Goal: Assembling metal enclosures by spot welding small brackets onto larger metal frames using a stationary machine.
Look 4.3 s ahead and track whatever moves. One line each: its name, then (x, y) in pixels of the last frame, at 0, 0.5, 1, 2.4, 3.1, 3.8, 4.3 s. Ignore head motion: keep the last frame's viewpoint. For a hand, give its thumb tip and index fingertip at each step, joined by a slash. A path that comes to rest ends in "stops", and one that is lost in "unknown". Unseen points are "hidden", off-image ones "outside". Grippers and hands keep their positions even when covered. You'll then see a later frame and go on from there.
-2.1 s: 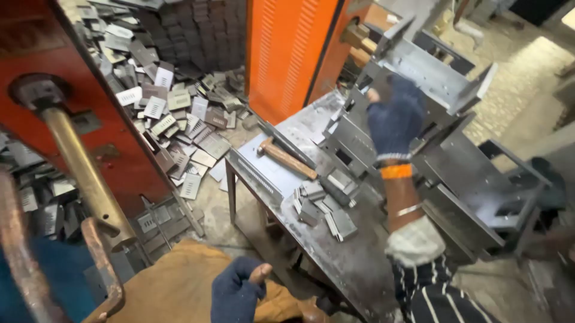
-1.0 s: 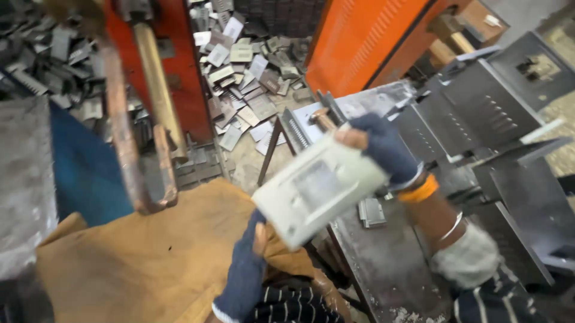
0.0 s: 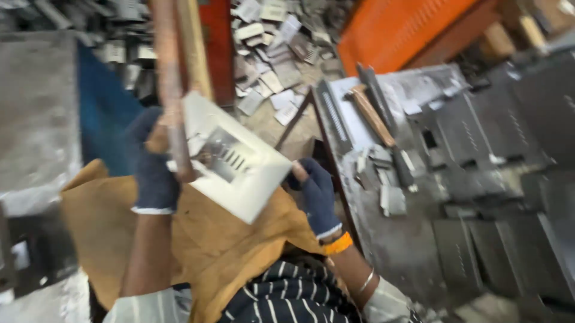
U-shaped metal enclosure frame with window: (229, 157) (226, 156) (225, 157) (239, 177) (243, 177) (246, 178) (249, 177)
small metal bracket: hidden (374, 175) (363, 173) (226, 173) (229, 175) (232, 174) (235, 173)
left hand: (162, 125)/(165, 117) (162, 121)/(170, 113) (168, 119)/(173, 122) (193, 125)/(197, 125) (191, 120)/(202, 124) (197, 136)/(187, 127) (202, 138)/(187, 128)
right hand: (305, 165)/(295, 167) (367, 182)/(375, 176) (355, 181)/(376, 174) (229, 188)/(218, 165) (226, 190)/(214, 177) (228, 190)/(216, 176) (232, 189)/(222, 177)

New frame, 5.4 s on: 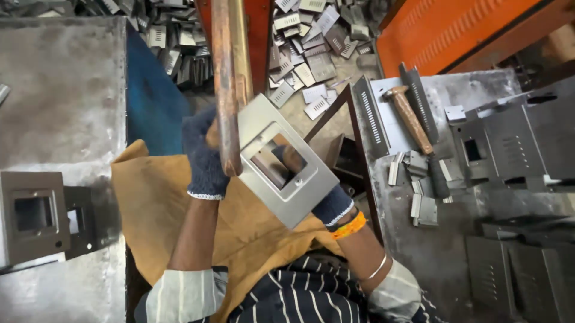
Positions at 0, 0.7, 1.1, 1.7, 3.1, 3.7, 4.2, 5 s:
U-shaped metal enclosure frame with window: (279, 161) (252, 131) (247, 131) (248, 132) (244, 237) (9, 217) (39, 222) hidden
small metal bracket: (268, 164) (257, 137) (258, 141) (262, 143) (256, 242) (53, 199) (90, 214) hidden
left hand: (226, 113)/(230, 112) (186, 104)/(191, 123) (173, 105)/(178, 132) (184, 109)/(191, 132) (195, 194)/(210, 216) (29, 217)/(20, 239) (96, 234)/(74, 240) (343, 186)/(344, 182)
right hand: (291, 155)/(276, 150) (292, 133)/(285, 130) (291, 136)/(285, 130) (297, 132)/(294, 126) (310, 230)/(311, 222) (206, 237)/(210, 207) (224, 230)/(225, 214) (471, 145)/(491, 134)

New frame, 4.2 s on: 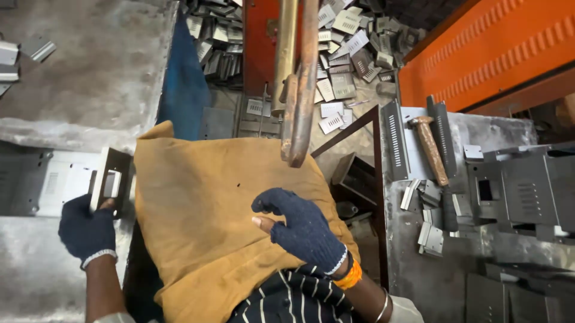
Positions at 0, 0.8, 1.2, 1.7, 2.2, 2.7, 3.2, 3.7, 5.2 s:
U-shaped metal enclosure frame with window: (63, 182) hidden hidden hidden (112, 189) stops
U-shaped metal enclosure frame with window: (562, 193) (562, 193) outside outside (340, 229) (304, 196) (280, 190) (265, 191) (305, 180)
small metal bracket: hidden hidden hidden hidden hidden hidden (407, 193) (403, 197) (287, 173)
left hand: (113, 205)/(91, 206) (369, 201)/(369, 198) (371, 203)/(377, 199) (360, 162)/(370, 172) (237, 184)/(261, 189) (246, 145)/(254, 155) (284, 148)/(289, 155) (257, 143)/(265, 149) (266, 126)/(261, 123)
right hand: (256, 221)/(258, 206) (503, 183)/(524, 176) outside (545, 209)/(558, 223) (433, 189)/(388, 186) (349, 211)/(337, 214) (407, 204)/(419, 199) (392, 194)/(402, 206) (285, 187)/(270, 175)

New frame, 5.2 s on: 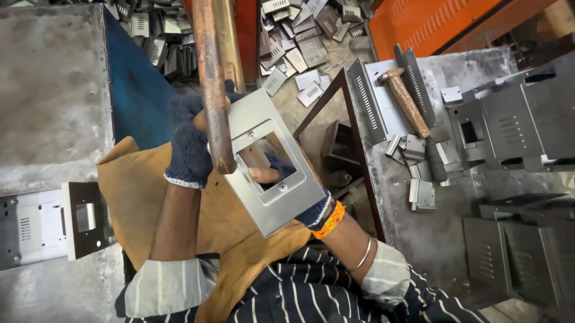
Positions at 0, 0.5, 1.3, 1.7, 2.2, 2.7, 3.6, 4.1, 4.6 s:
U-shaped metal enclosure frame with window: (267, 163) (267, 164) (270, 164) (271, 165) (272, 167) (270, 166) (275, 155) (243, 127) (233, 127)
small metal bracket: (254, 158) (254, 160) (256, 161) (257, 161) (258, 163) (255, 162) (264, 159) (248, 138) (223, 130)
left hand: (222, 113)/(216, 110) (214, 109)/(220, 109) (198, 107)/(213, 109) (220, 111)/(224, 111) (224, 113)/(230, 113) (214, 107)/(225, 114) (222, 102)/(226, 115) (165, 95)/(179, 112) (162, 96)/(175, 117)
right hand: (252, 174)/(238, 164) (249, 176)/(238, 165) (251, 174)/(238, 163) (252, 173)/(244, 164) (255, 177)/(244, 164) (253, 177)/(251, 176) (281, 152)/(272, 150) (278, 134)/(282, 122) (271, 134)/(273, 122)

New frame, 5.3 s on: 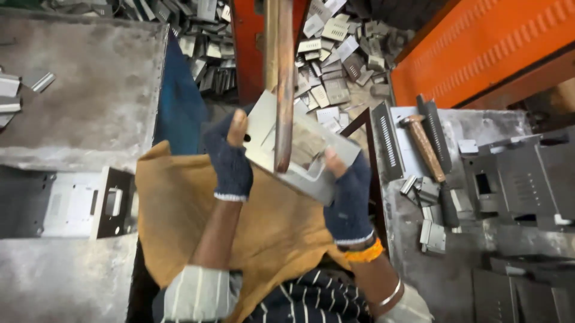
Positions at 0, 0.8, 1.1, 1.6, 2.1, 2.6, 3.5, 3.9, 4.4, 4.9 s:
U-shaped metal enclosure frame with window: (298, 151) (281, 230) (164, 219) (25, 193) (109, 198) stops
U-shaped metal enclosure frame with window: hidden hidden hidden hidden hidden outside (552, 128) (347, 206) (275, 154) (293, 147)
small metal bracket: (301, 151) (265, 252) (140, 277) (67, 189) (103, 194) stops
left hand: (240, 112)/(244, 136) (217, 195)/(230, 190) (97, 202)/(132, 230) (1, 219)/(37, 222) (274, 159)/(271, 156) (381, 172)/(380, 172) (366, 167)/(369, 166) (272, 192)/(302, 185) (208, 120)/(213, 111) (274, 101)/(278, 108)
right hand: (334, 154)/(330, 145) (322, 238)/(322, 228) (211, 245)/(214, 214) (276, 216)/(280, 197) (322, 170)/(325, 163) (572, 164)/outside outside (385, 170)/(386, 178) (330, 149)/(306, 149) (376, 173)/(378, 170)

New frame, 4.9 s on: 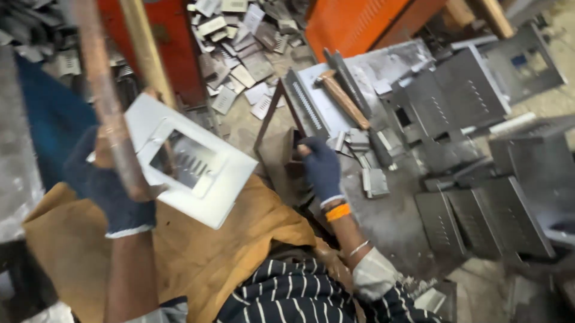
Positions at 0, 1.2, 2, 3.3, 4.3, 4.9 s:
U-shaped metal enclosure frame with window: (187, 161) (181, 159) (193, 164) (207, 183) (212, 188) (215, 184)
small metal bracket: hidden (341, 115) (205, 162) (194, 182) (198, 187) (201, 182)
left hand: (153, 120)/(163, 125) (139, 113)/(146, 121) (122, 124)/(124, 131) (132, 138)/(142, 132) (152, 146)/(144, 143) (157, 150)/(152, 147)
right hand: (302, 148)/(304, 144) (361, 112)/(345, 104) (221, 157)/(213, 150) (193, 200)/(182, 184) (211, 218)/(194, 206) (200, 197)/(185, 180)

